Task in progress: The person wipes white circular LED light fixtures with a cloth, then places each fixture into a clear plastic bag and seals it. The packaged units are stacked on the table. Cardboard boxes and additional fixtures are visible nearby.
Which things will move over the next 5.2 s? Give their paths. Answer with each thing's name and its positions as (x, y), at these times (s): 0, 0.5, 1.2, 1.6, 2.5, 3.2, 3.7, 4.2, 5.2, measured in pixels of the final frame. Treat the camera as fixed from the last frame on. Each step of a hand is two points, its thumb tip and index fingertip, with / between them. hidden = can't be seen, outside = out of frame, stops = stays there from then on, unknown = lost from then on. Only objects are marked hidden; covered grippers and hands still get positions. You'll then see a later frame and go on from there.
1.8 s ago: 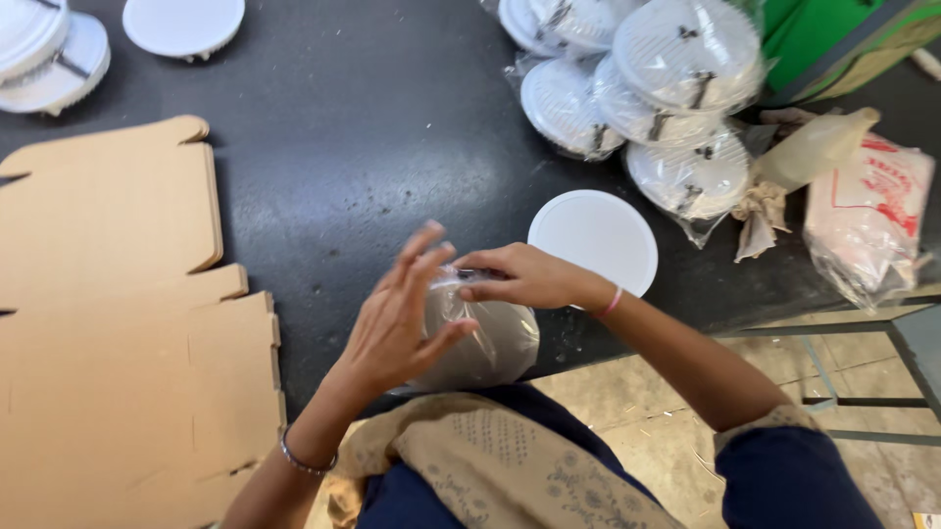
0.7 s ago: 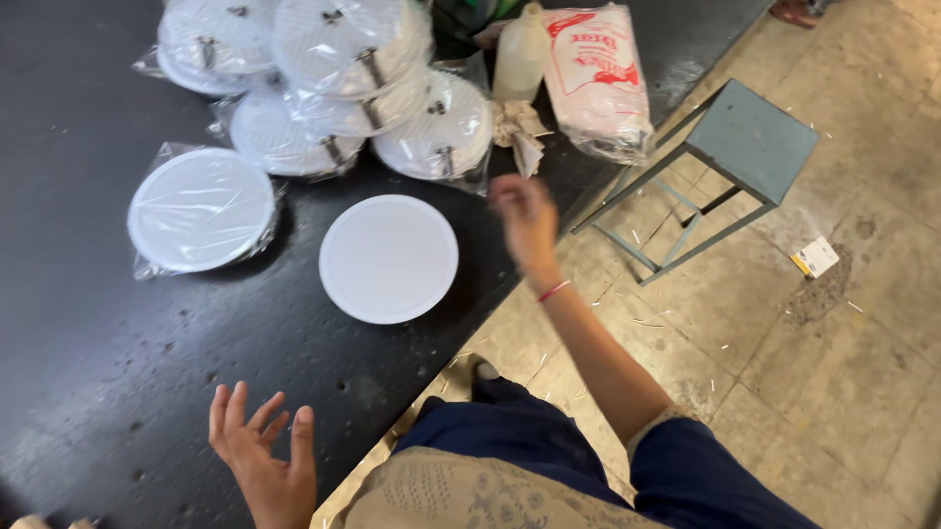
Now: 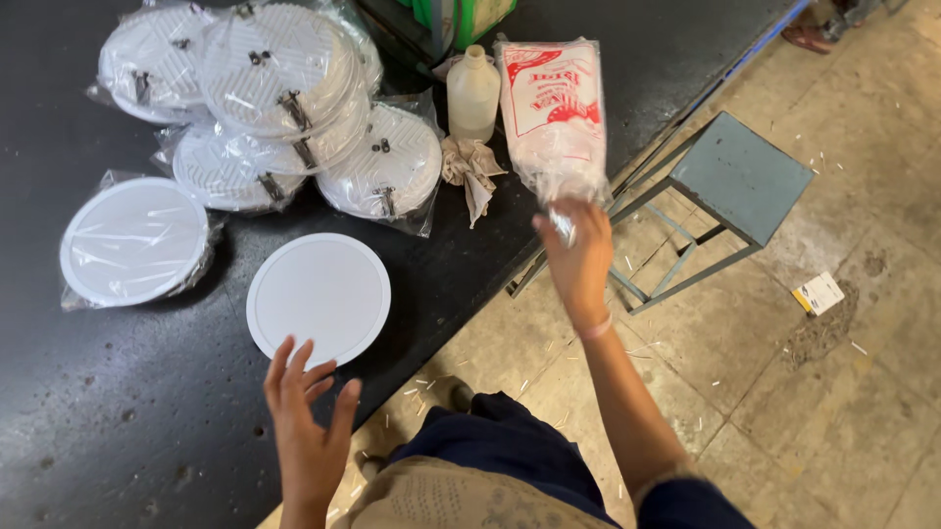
clear plastic bag: (566, 217) (442, 409) (253, 501) outside outside outside outside outside outside
left hand: (352, 381)/(306, 341) (400, 412)/(383, 377) outside/(143, 527) outside outside outside outside outside outside
right hand: (544, 226)/(556, 213) (411, 397)/(401, 373) (218, 434)/(210, 425) (153, 437)/(152, 432) outside outside outside outside outside

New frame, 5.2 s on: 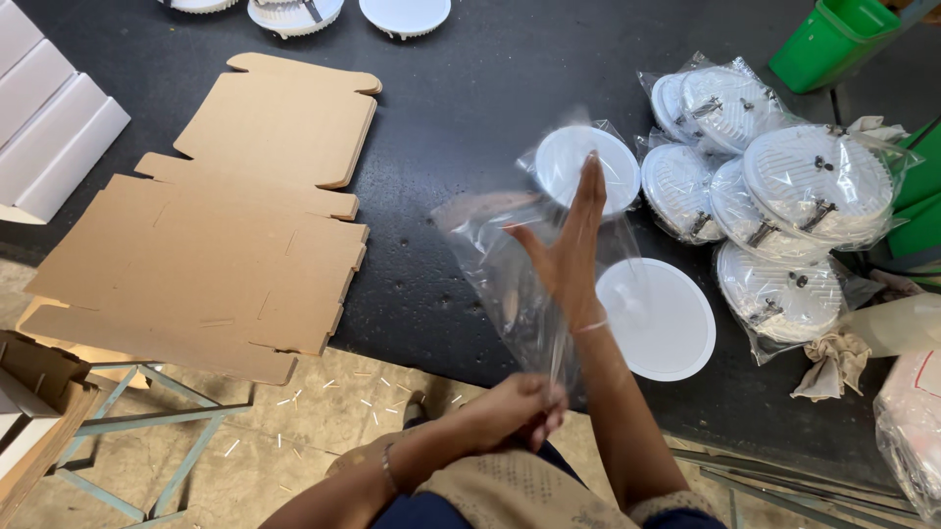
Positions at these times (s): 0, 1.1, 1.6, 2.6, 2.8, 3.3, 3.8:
round white LED fixture: (651, 319) (651, 319) (652, 319) (555, 309) (533, 307) (521, 276) (519, 268)
clear plastic bag: (532, 272) (439, 232) (445, 231) (463, 253) (480, 267) (526, 283) (521, 285)
left hand: (556, 380)/(562, 397) (491, 290)/(497, 240) (492, 269)/(495, 248) (526, 309)/(529, 273) (549, 328)/(554, 290) (549, 371)/(561, 358) (469, 301)/(507, 264)
right hand: (499, 239)/(584, 164) (490, 311)/(515, 250) (608, 340)/(621, 311) (594, 365)/(592, 331) (567, 363)/(568, 327) (538, 332)/(525, 315) (512, 319)/(510, 299)

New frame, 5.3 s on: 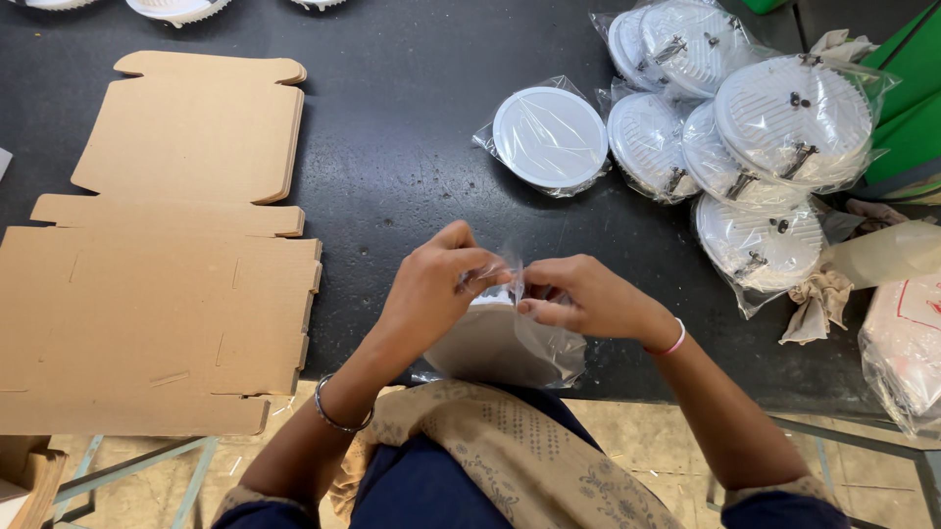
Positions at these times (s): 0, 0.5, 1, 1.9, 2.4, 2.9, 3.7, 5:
round white LED fixture: (497, 338) (511, 344) (515, 347) (516, 339) (512, 276) (544, 124) (544, 87) (542, 76)
clear plastic bag: (503, 329) (515, 335) (520, 339) (519, 333) (512, 276) (542, 121) (541, 84) (539, 75)
left hand: (504, 279)/(497, 262) (530, 285)/(522, 264) (537, 291)/(524, 274) (524, 312)/(533, 289) (436, 250)/(434, 216) (363, 273)/(360, 248) (301, 263)/(304, 248) outside
right hand: (526, 311)/(530, 299) (523, 294)/(520, 285) (528, 296)/(524, 291) (541, 285)/(519, 276) (553, 260)/(531, 229) (541, 162)/(530, 129) (536, 119)/(523, 88) (507, 226)/(525, 198)

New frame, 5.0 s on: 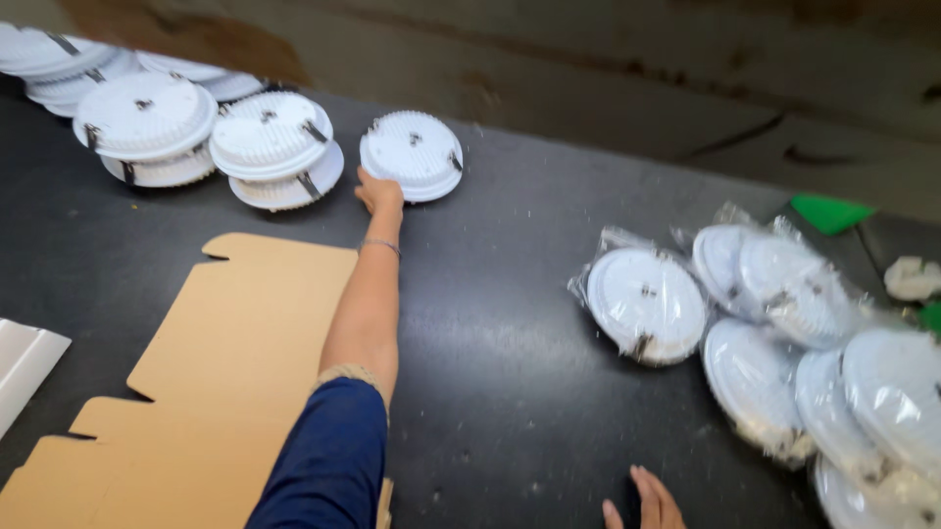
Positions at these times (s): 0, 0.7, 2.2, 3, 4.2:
round white LED fixture: (410, 148) (544, 427) outside stops
round white LED fixture: (418, 185) (519, 494) outside outside outside
left hand: (381, 172)/(348, 149) (483, 466)/(486, 416) outside outside outside
right hand: (615, 499)/(639, 468) outside/(652, 528) outside outside outside

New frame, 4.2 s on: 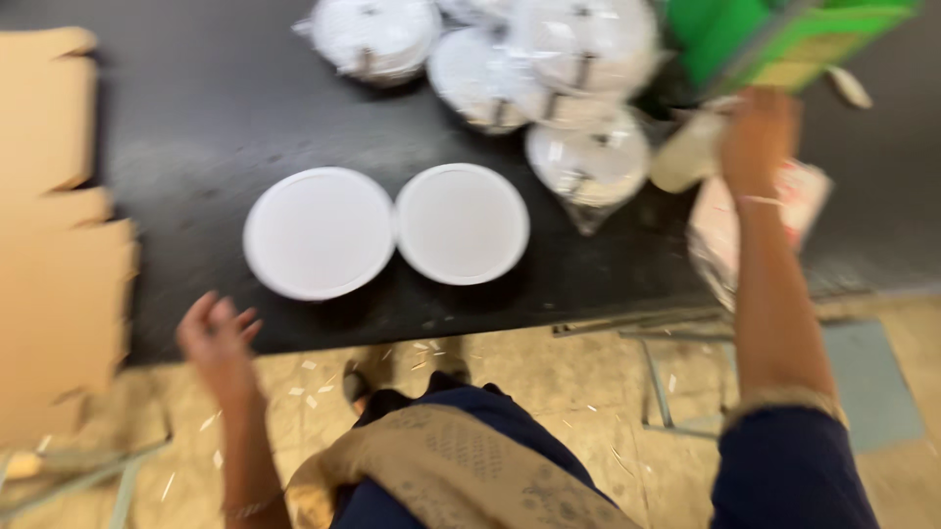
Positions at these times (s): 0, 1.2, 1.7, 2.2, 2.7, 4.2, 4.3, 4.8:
round white LED fixture: (319, 232) (265, 230) (266, 229) (265, 229) (269, 231) (274, 231) (277, 231) (232, 201)
crumpled off-white cloth: hidden (205, 166) (284, 182) (234, 167) (264, 173) (285, 191) (280, 237) (340, 243)
left hand: (222, 306)/(210, 298) (194, 265)/(185, 223) (196, 264)/(183, 224) (192, 262)/(181, 224) (197, 264)/(184, 225) (192, 257)/(185, 227) (195, 257)/(190, 228) (167, 234)/(141, 205)
right hand: (743, 109)/(741, 96) (235, 209)/(210, 176) (292, 204)/(275, 169) (261, 169)/(246, 166) (286, 183)/(269, 174) (304, 221)/(273, 198) (301, 268)/(263, 243) (378, 269)/(344, 245)

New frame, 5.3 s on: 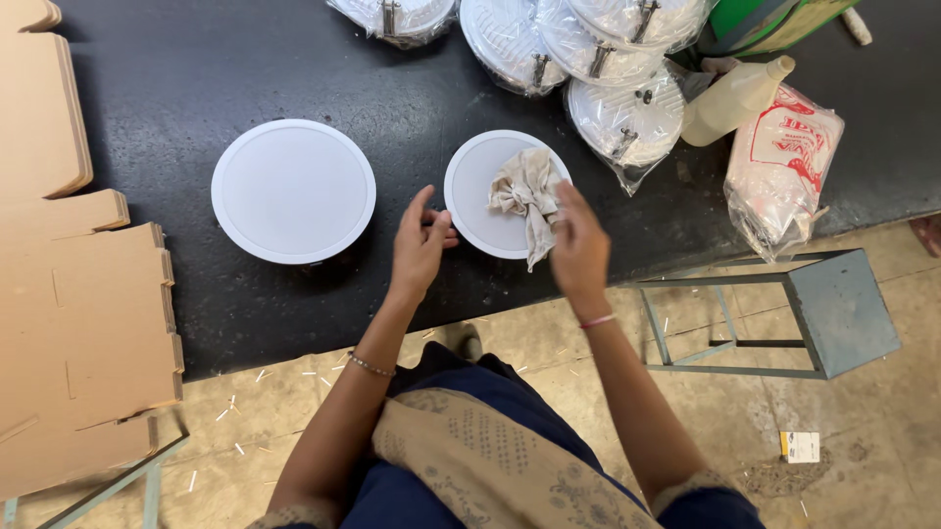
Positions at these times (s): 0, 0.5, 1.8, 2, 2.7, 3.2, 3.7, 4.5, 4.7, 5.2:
round white LED fixture: (507, 194) (504, 192) (508, 192) (511, 191) (508, 189) (514, 190) (519, 186) (510, 186) (493, 161) (513, 138)
crumpled off-white cloth: (528, 194) (549, 179) (527, 222) (473, 186) (545, 215) (457, 195) (554, 224) (560, 249) (696, 194) (672, 185)
left hand: (448, 211)/(433, 185) (459, 207)/(448, 174) (452, 204)/(445, 175) (452, 201)/(445, 171) (451, 202)/(445, 171) (428, 191)/(435, 178) (461, 203)/(452, 171) (458, 209)/(450, 181) (449, 198)/(432, 173) (507, 220)/(491, 207)
right hand: (568, 214)/(564, 186) (547, 201)/(537, 164) (546, 241)/(514, 209) (487, 207)/(463, 172) (548, 239)/(536, 199) (477, 219)/(448, 189) (586, 238)/(550, 214) (590, 272)/(592, 232) (714, 217)/(729, 187) (756, 212)/(755, 210)

